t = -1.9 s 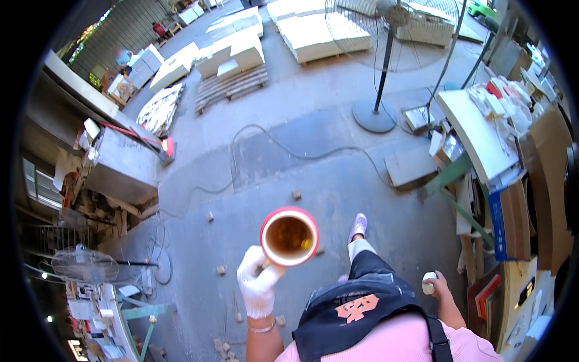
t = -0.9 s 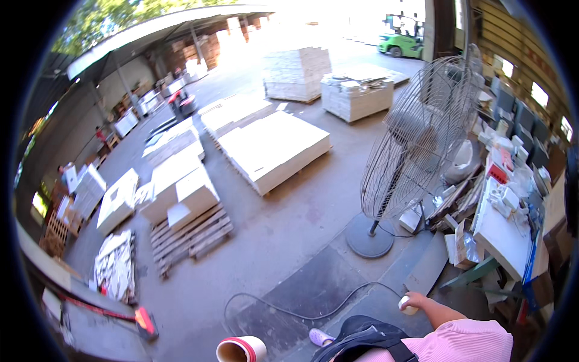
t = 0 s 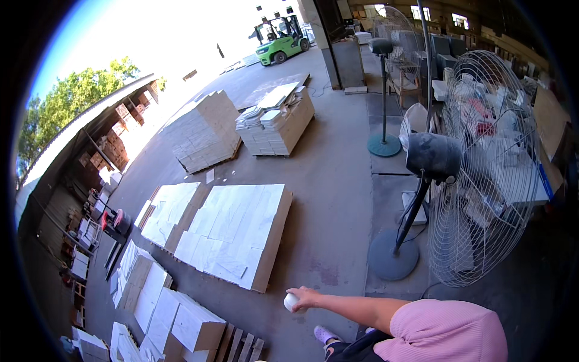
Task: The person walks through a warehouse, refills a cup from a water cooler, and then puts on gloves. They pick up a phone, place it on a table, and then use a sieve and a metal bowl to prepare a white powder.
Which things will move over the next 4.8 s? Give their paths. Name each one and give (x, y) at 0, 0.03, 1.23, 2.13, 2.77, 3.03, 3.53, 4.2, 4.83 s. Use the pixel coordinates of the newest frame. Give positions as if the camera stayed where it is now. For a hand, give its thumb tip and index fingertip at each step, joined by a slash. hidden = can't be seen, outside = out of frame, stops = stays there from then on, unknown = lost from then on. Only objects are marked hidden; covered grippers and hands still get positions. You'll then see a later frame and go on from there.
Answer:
cream mug with red rim: hidden hidden (261, 143) (298, 76) (322, 55) (332, 53) (342, 47) (365, 37) (378, 31)
round cream mug lid: (292, 302) (294, 294) (361, 177) (363, 118) (370, 108) (372, 105) (370, 61) (378, 46) (390, 41)
left hand: outside outside (252, 148)/(253, 151) (292, 77)/(292, 79) (318, 54)/(318, 56) (327, 52)/(328, 53) (338, 46)/(338, 48) (361, 36)/(362, 37) (375, 31)/(375, 32)
right hand: (297, 311)/(294, 289) (298, 304)/(296, 283) (354, 177)/(368, 174) (357, 116)/(368, 117) (362, 117)/(372, 121) (369, 101)/(375, 107) (368, 59)/(374, 61) (377, 45)/(380, 46) (388, 40)/(393, 42)

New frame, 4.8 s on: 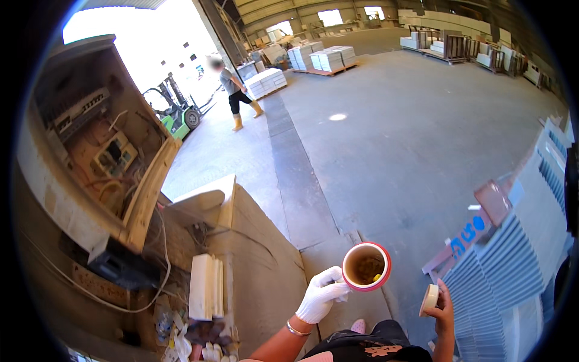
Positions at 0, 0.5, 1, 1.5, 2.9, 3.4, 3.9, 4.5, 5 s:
cream mug with red rim: (366, 267) (330, 157) (311, 128) (311, 81) (299, 62) (294, 59) (292, 57) (287, 55) (287, 53)
round cream mug lid: (429, 300) (406, 161) (375, 125) hidden (338, 83) (334, 79) (325, 73) (316, 68) (315, 67)
left hand: (346, 284)/(346, 284) (324, 169)/(324, 169) (308, 133)/(309, 136) (307, 85)/(308, 87) (297, 63)/(298, 65) (293, 60)/(293, 61) (291, 57)/(291, 58) (285, 55)/(285, 56) (286, 53)/(286, 53)
right hand: (427, 312)/(439, 281) (409, 163)/(409, 152) (375, 128)/(375, 120) (383, 137)/(389, 142) (336, 82)/(337, 84) (331, 79)/(334, 81) (326, 75)/(330, 78) (314, 68)/(317, 68) (313, 66)/(317, 67)

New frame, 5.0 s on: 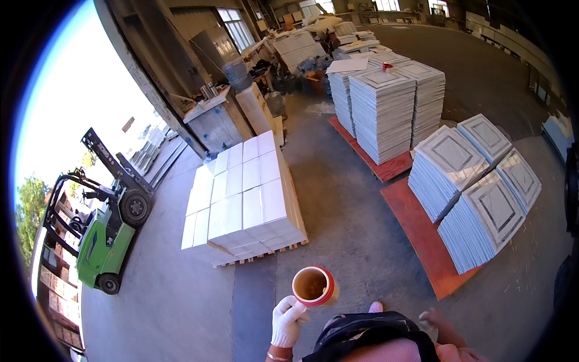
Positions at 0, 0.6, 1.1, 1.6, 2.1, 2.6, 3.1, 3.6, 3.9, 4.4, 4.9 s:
cream mug with red rim: (315, 286) (302, 155) (296, 110) (284, 99) (277, 86) (274, 90) (269, 101) (266, 104) stops
round cream mug lid: (425, 319) (406, 224) (359, 144) (324, 97) (309, 81) (283, 76) (269, 90) (267, 97) stops
left hand: (302, 304)/(304, 305) (294, 162)/(296, 167) (291, 113)/(292, 115) (281, 101)/(282, 103) (276, 87)/(277, 89) (274, 91)/(275, 92) (270, 102)/(270, 103) (267, 105)/(268, 106) stops
right hand: (421, 319)/(430, 309) (400, 220)/(404, 216) (381, 168)/(388, 171) (321, 96)/(323, 94) (310, 79)/(309, 80) (283, 74)/(279, 77) (269, 89)/(264, 93) (268, 97)/(261, 99) (270, 99)/(262, 101) stops

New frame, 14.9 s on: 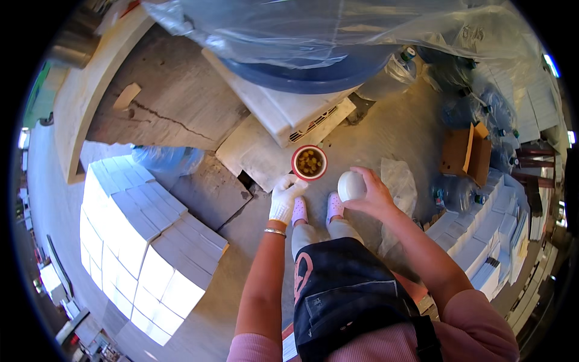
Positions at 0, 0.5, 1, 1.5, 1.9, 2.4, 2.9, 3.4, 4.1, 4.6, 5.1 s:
cream mug with red rim: (309, 164) (291, 228) (251, 309) (230, 360) outside outside outside outside outside outside outside
round cream mug lid: (352, 186) (296, 239) (246, 326) outside outside outside outside outside outside outside outside
left hand: (304, 183)/(303, 182) (300, 248)/(297, 242) (268, 316)/(265, 311) outside/(242, 360) outside outside outside outside outside outside outside
right hand: (347, 205)/(353, 167) (314, 253)/(279, 230) (267, 327)/(227, 326) outside outside outside outside outside outside outside outside

